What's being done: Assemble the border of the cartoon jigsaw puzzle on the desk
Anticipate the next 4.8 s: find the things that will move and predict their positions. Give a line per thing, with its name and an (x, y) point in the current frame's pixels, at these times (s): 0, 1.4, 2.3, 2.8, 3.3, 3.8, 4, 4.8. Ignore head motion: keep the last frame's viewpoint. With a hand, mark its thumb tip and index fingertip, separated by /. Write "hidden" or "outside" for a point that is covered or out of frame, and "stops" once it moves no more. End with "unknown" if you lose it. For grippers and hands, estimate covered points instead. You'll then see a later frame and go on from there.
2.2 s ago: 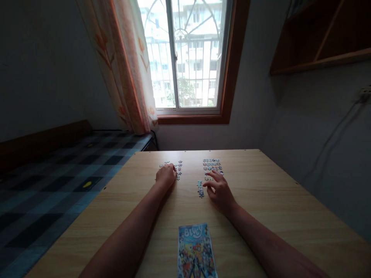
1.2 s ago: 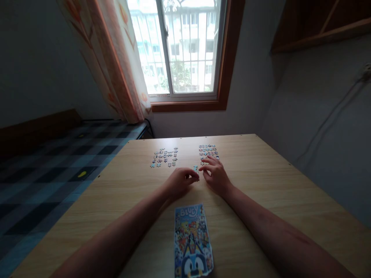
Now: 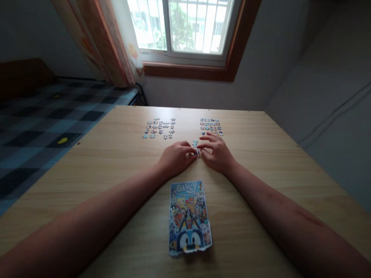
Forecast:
left hand: (195, 157)/(196, 155) (194, 158)/(195, 159) (193, 153)/(192, 144) (197, 154)/(196, 144) (196, 152)/(196, 143) (194, 156)/(194, 145) (193, 156)/(193, 146) (189, 154)/(192, 149)
right hand: (201, 151)/(196, 150) (199, 154)/(196, 153) (201, 149)/(199, 137) (208, 145)/(203, 135) (208, 144)/(202, 138) (208, 146)/(200, 143) (207, 147)/(199, 145) (205, 149)/(198, 149)

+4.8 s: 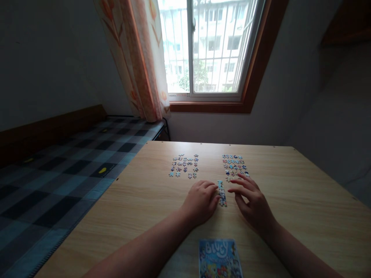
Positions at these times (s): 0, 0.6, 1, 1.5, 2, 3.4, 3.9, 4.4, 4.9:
small bluish jigsaw piece: (196, 156) (196, 156) (196, 156) (196, 156) (196, 156) (196, 156) (197, 153) (198, 151) (205, 158)
left hand: (219, 198)/(221, 190) (219, 199)/(222, 194) (218, 200)/(221, 193) (217, 201)/(221, 194) (217, 201)/(221, 193) (212, 183)/(208, 174) (200, 154)/(196, 153) (198, 150)/(194, 152) (206, 157)/(204, 159)
right hand: (236, 193)/(229, 193) (237, 194)/(229, 194) (237, 195)/(229, 195) (238, 195)/(230, 196) (238, 195)/(230, 196) (235, 189)/(227, 190) (234, 187)/(227, 188) (234, 185)/(227, 186) (234, 183)/(227, 185)

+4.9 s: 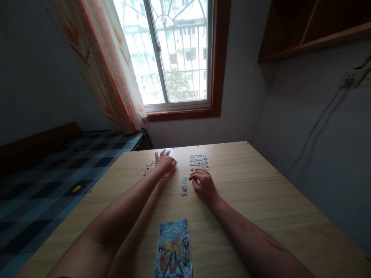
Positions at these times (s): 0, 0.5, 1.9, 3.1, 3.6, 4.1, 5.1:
small bluish jigsaw piece: (175, 162) (176, 193) (179, 195) (186, 197) stops
left hand: (176, 161)/(175, 164) (173, 192)/(177, 193) (178, 196)/(179, 194) (188, 200)/(187, 196) (183, 194)/(185, 193) (184, 196)/(188, 196) (179, 197)/(188, 199)
right hand: (194, 179)/(188, 181) (195, 179)/(189, 181) (195, 186)/(191, 189) (193, 191)/(187, 194) (194, 193)/(187, 196) (189, 199)/(185, 200) (200, 185)/(193, 182)

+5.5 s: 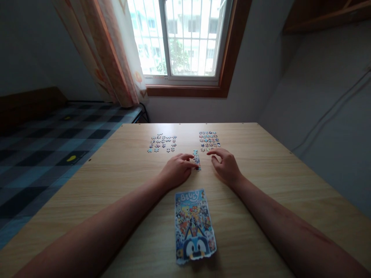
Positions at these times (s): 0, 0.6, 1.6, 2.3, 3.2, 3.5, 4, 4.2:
left hand: (189, 168)/(199, 169) (190, 166)/(201, 166) (193, 162)/(197, 160) (183, 166)/(186, 171) (185, 179)/(185, 183) (173, 159)/(174, 160) (168, 155)/(165, 158) (170, 157)/(166, 159)
right hand: (214, 157)/(206, 155) (213, 157)/(206, 158) (215, 157)/(208, 158) (221, 162)/(216, 164) (216, 166)/(212, 168) (216, 165)/(211, 167) stops

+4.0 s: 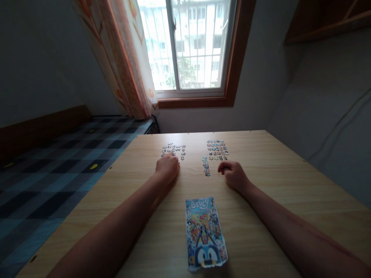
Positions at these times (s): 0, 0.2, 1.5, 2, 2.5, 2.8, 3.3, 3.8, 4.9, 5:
small blue and white jigsaw piece: (177, 161) (179, 161) (205, 180) (205, 180) (208, 176) stops
left hand: (179, 162)/(176, 166) (181, 165)/(177, 167) (200, 179)/(203, 180) (201, 182)/(202, 180) (204, 178)/(206, 176) (204, 177)/(206, 176) (204, 177)/(206, 176) (200, 174)/(206, 174) (192, 167)/(195, 172) (191, 167)/(194, 171)
right hand: (225, 172)/(219, 174) (225, 171)/(219, 173) (217, 171)/(207, 172) (214, 171)/(207, 174) (213, 171)/(206, 174) (213, 173)/(206, 175) (210, 174)/(208, 175) (217, 171)/(213, 170) (227, 171)/(223, 173) (228, 172)/(223, 174)

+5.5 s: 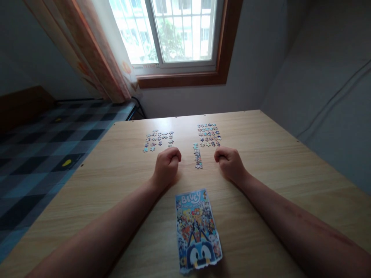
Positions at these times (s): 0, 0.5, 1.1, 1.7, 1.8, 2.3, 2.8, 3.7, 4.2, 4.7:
small colorful jigsaw piece: (152, 149) (152, 149) (152, 149) (152, 149) (152, 149) (152, 149) hidden hidden (150, 153) (179, 163)
left hand: (175, 160)/(179, 164) (182, 167)/(184, 173) (187, 176)/(187, 180) (186, 174)/(187, 177) (184, 173)/(185, 175) (173, 161)/(175, 164) (152, 152)/(149, 146) (153, 151)/(156, 147) (152, 158)/(155, 159) (180, 166)/(179, 170)
right hand: (222, 161)/(218, 164) (222, 161)/(219, 165) (218, 165)/(214, 170) (215, 160)/(210, 167) (214, 160)/(209, 167) stops

